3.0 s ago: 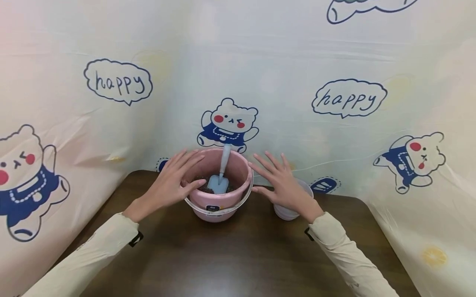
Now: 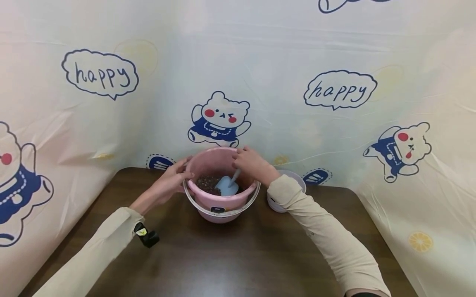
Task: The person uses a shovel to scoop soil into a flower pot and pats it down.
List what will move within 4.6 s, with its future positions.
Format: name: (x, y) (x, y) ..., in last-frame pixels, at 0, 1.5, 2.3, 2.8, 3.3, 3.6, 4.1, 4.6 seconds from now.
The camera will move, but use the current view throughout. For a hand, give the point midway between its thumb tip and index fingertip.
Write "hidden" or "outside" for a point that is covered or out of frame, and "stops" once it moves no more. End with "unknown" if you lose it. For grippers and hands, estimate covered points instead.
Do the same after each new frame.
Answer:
small light blue shovel: (231, 181) (236, 166) (232, 176) (230, 182) (230, 183) (230, 183) (231, 182) (232, 177)
right hand: (231, 169) (234, 157) (231, 168) (228, 175) (230, 177) (229, 179) (232, 178) (234, 176)

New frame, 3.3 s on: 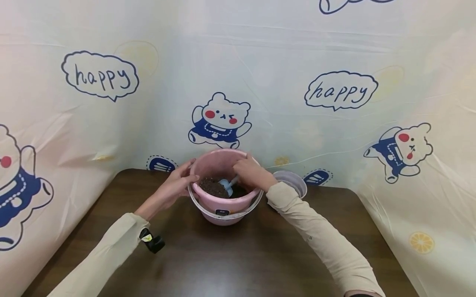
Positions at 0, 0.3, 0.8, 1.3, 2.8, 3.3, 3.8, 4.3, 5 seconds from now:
small light blue shovel: (231, 184) (230, 184) (232, 183) (232, 179) (262, 163) (281, 162) (294, 170) (300, 181) (302, 185)
right hand: (230, 178) (230, 180) (233, 180) (235, 178) (266, 164) (285, 164) (300, 172) (307, 183) (305, 184)

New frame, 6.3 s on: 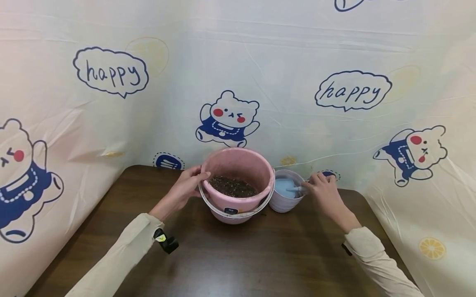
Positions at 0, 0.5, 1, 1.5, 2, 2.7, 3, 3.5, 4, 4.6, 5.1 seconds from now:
small light blue shovel: (295, 188) (309, 166) (287, 159) (263, 170) (255, 178) (243, 186) (243, 188) (243, 190) (245, 186) (250, 181) (260, 177)
right hand: (299, 187) (317, 167) (295, 159) (268, 164) (256, 171) (247, 176) (246, 183) (244, 187) (245, 184) (255, 180) (266, 178)

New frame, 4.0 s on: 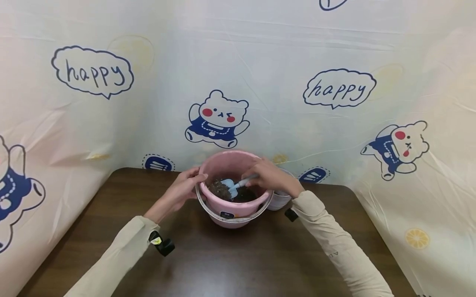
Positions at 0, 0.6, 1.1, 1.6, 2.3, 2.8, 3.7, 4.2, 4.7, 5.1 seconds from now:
small light blue shovel: (236, 186) (241, 181) (251, 176) (265, 169) (288, 164) (297, 172) (297, 177) (298, 156) (272, 156) (257, 165)
right hand: (236, 184) (246, 180) (257, 177) (270, 170) (293, 168) (302, 174) (304, 168) (307, 154) (279, 154) (261, 160)

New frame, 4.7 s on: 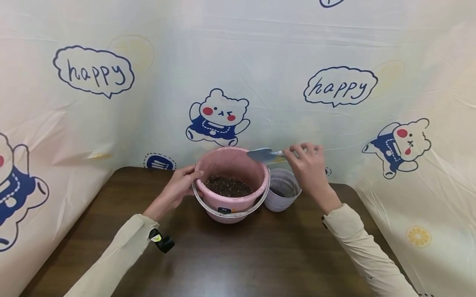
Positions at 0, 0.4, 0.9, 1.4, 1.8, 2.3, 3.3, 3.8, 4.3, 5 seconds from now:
small light blue shovel: (272, 154) (257, 164) (245, 182) (242, 183) (239, 185) (235, 189) (232, 178) (239, 171) (247, 167) (269, 161)
right hand: (280, 152) (261, 159) (246, 173) (241, 174) (238, 179) (233, 186) (236, 175) (242, 172) (252, 169) (275, 165)

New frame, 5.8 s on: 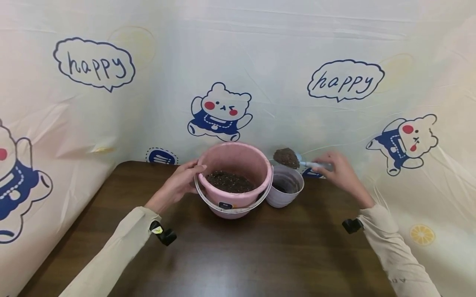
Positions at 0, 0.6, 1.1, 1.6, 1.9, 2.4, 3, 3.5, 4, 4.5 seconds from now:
small light blue shovel: (300, 163) (303, 173) (306, 172) (308, 170) (307, 160) (293, 149) (263, 153) (249, 161) (239, 170) (239, 170)
right hand: (306, 166) (308, 173) (316, 169) (317, 166) (320, 161) (305, 150) (271, 151) (251, 156) (240, 163) (239, 161)

